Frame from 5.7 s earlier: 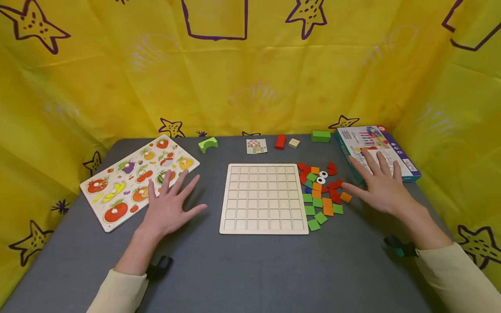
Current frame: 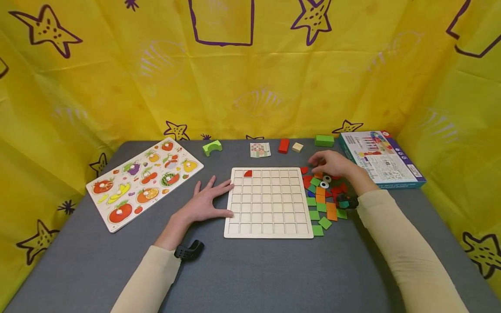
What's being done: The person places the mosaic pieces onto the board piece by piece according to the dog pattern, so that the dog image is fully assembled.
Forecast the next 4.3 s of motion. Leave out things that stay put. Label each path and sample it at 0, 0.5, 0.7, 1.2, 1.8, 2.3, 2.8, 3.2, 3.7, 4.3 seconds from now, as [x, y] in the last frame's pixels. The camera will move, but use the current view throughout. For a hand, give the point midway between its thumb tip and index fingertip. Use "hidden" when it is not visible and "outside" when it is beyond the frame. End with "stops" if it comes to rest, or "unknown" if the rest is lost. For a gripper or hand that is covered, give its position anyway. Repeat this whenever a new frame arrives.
orange square tile: [318, 174] [318, 174] [318, 175] [303, 170] [269, 170] [257, 172] stops
right hand: [309, 167] [317, 175] [316, 173] [301, 168] [266, 168] [254, 170] [252, 173] [255, 170] [275, 163] [299, 165]

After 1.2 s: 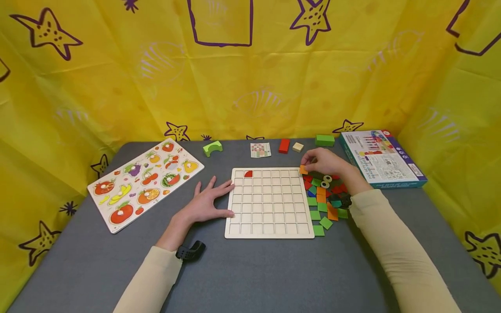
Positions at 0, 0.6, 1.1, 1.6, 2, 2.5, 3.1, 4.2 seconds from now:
orange square tile: [304, 170] [269, 170] [257, 172] stops
right hand: [302, 167] [266, 168] [254, 170] [253, 173] [255, 170] [275, 163] [299, 165] [300, 164]

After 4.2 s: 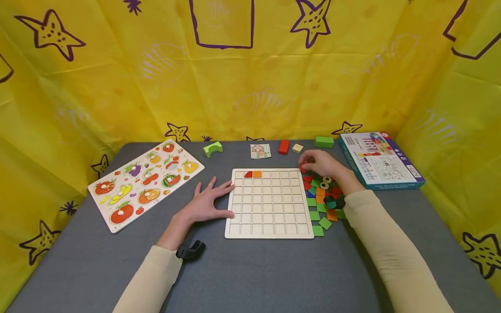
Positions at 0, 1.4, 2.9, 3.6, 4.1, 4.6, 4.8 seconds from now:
red quarter-circle tile: [303, 169] [266, 175] stops
right hand: [299, 165] [260, 172] [284, 163] [312, 160] [323, 165] [328, 169] [328, 171]

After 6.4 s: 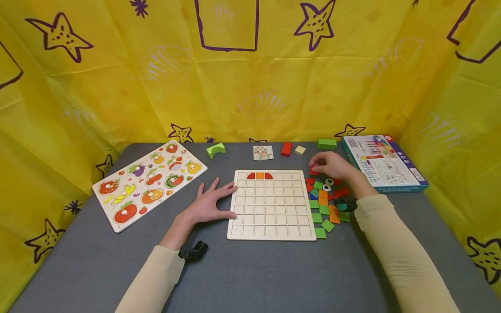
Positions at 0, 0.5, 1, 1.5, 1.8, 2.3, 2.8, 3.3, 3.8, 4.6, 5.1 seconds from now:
red quarter-circle tile: [314, 171] [297, 170] [284, 173] [278, 174] [275, 175] [265, 177] [258, 178] [253, 178] [247, 179] [241, 185] [241, 184]
right hand: [310, 168] [293, 168] [279, 170] [274, 172] [271, 173] [260, 175] [254, 178] [250, 179] [243, 179] [236, 183] [240, 182]

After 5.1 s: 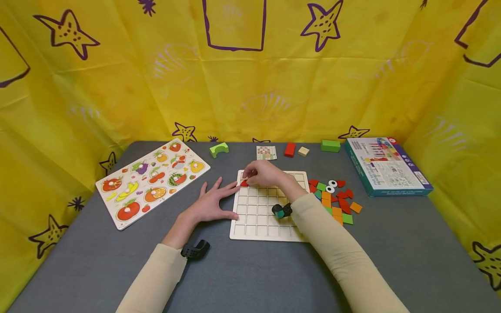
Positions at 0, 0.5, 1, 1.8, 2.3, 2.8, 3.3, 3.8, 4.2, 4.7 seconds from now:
right hand: [243, 182] [265, 175] [296, 169] [327, 172] [334, 176] [335, 179] [334, 179] [322, 184] [320, 186] [319, 181]

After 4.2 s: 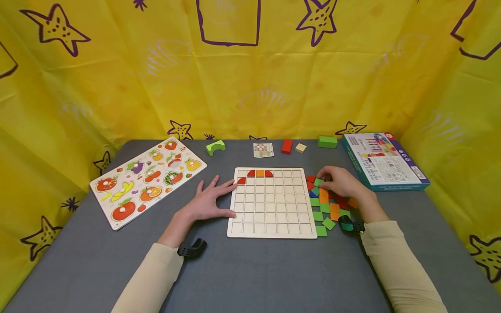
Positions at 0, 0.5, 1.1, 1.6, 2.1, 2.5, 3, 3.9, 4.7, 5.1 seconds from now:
green square tile: [319, 183] [318, 181] [277, 178] [253, 185] [241, 189] stops
right hand: [317, 183] [316, 178] [275, 176] [249, 182] [236, 187] [236, 188] [243, 183] [291, 171] [307, 174] [308, 179]

